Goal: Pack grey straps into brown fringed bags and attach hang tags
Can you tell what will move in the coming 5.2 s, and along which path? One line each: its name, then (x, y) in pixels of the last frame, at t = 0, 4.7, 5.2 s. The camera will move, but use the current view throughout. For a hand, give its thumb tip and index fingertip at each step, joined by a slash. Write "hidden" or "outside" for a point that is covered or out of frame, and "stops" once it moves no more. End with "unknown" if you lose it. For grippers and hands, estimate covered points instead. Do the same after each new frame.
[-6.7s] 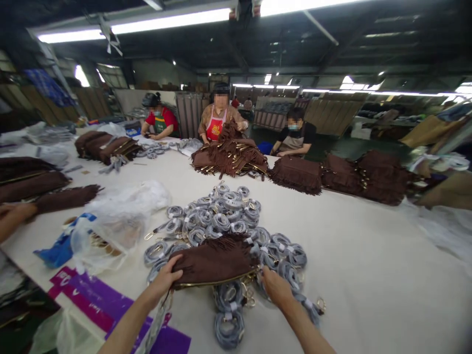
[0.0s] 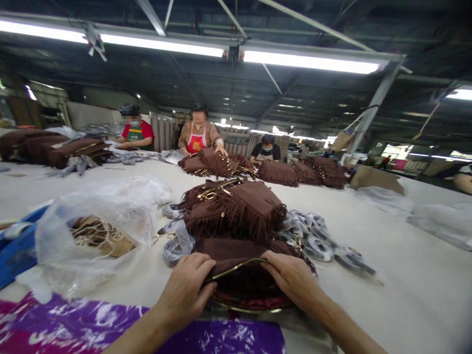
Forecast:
brown fringed bag with gold zipper: (243, 267) (278, 279) (278, 279)
brown paper hang tag with string: hidden (187, 259) (201, 311)
left hand: (211, 282)/(216, 270) (180, 258)/(189, 249) (202, 327)/(206, 296)
right hand: (265, 262)/(265, 269) (190, 328)/(191, 295) (267, 306)/(262, 340)

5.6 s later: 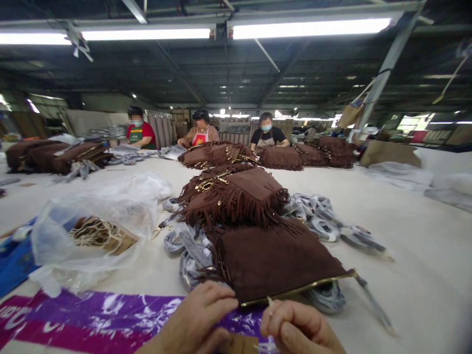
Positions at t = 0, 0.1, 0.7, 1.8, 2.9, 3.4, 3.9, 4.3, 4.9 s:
brown paper hang tag with string: (237, 330) (250, 340) (247, 338) (245, 344) (246, 345) (246, 345) (230, 332) (232, 338) (233, 333)
left hand: (230, 328)/(241, 311) (222, 299)/(234, 291) (212, 303)/(216, 315) (218, 312)/(227, 313) (220, 308)/(221, 308) (222, 290)/(217, 302) (215, 274)/(214, 285) (216, 271)/(214, 281) (227, 289)/(219, 300)

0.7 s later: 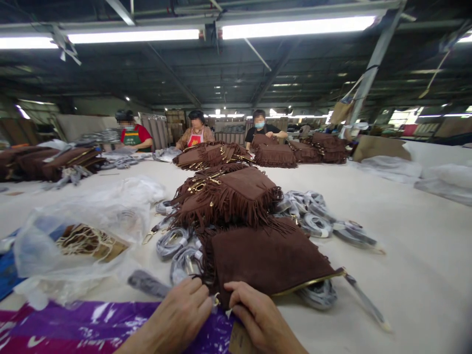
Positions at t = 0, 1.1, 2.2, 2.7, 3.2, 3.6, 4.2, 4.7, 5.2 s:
brown paper hang tag with string: (239, 340) (238, 345) (238, 347) (238, 346) (222, 335) (224, 341) (224, 336) (231, 323) (227, 286)
left hand: (204, 306)/(208, 318) (210, 315)/(220, 316) (212, 310)/(214, 311) (215, 293)/(210, 305) (206, 277)/(206, 288) (208, 274)/(206, 283) (219, 291)/(211, 302) (208, 283)/(205, 288) (201, 291)/(199, 295)
right hand: (237, 309)/(233, 319) (228, 307)/(224, 314) (221, 309)/(219, 319) (225, 308)/(217, 309) (214, 288)/(210, 298) (214, 287)/(209, 295) (216, 277)/(217, 289) (224, 290)/(224, 294) (231, 282)/(236, 278)

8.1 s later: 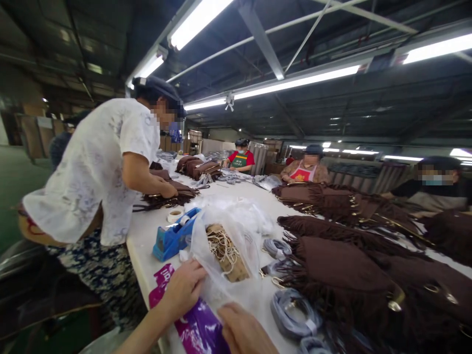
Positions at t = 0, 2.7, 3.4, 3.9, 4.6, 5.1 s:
brown fringed bag with gold zipper: (369, 339) (369, 339) outside outside outside outside

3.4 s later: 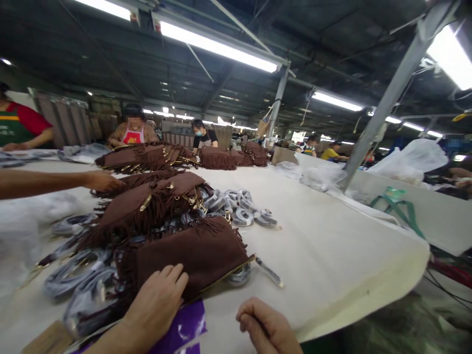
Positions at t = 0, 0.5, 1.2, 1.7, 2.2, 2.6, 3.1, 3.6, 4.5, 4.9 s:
brown fringed bag with gold zipper: (188, 258) (186, 260) (184, 256) (185, 254) (188, 256) (189, 258) (186, 259) (187, 259) (193, 252) (195, 250)
coiled grey strap with gold clasp: (90, 303) (90, 303) (90, 303) (90, 303) (90, 303) (90, 303) (90, 303) (87, 304) (88, 279) (80, 299)
left hand: (175, 299)/(187, 283) (169, 247)/(168, 261) (164, 241)/(162, 248) (161, 244)/(163, 248) (160, 248)/(163, 252) (162, 249)/(163, 254) (62, 296)/(86, 284) (100, 286)/(105, 291) (72, 277)/(78, 286) (99, 262)/(108, 262)

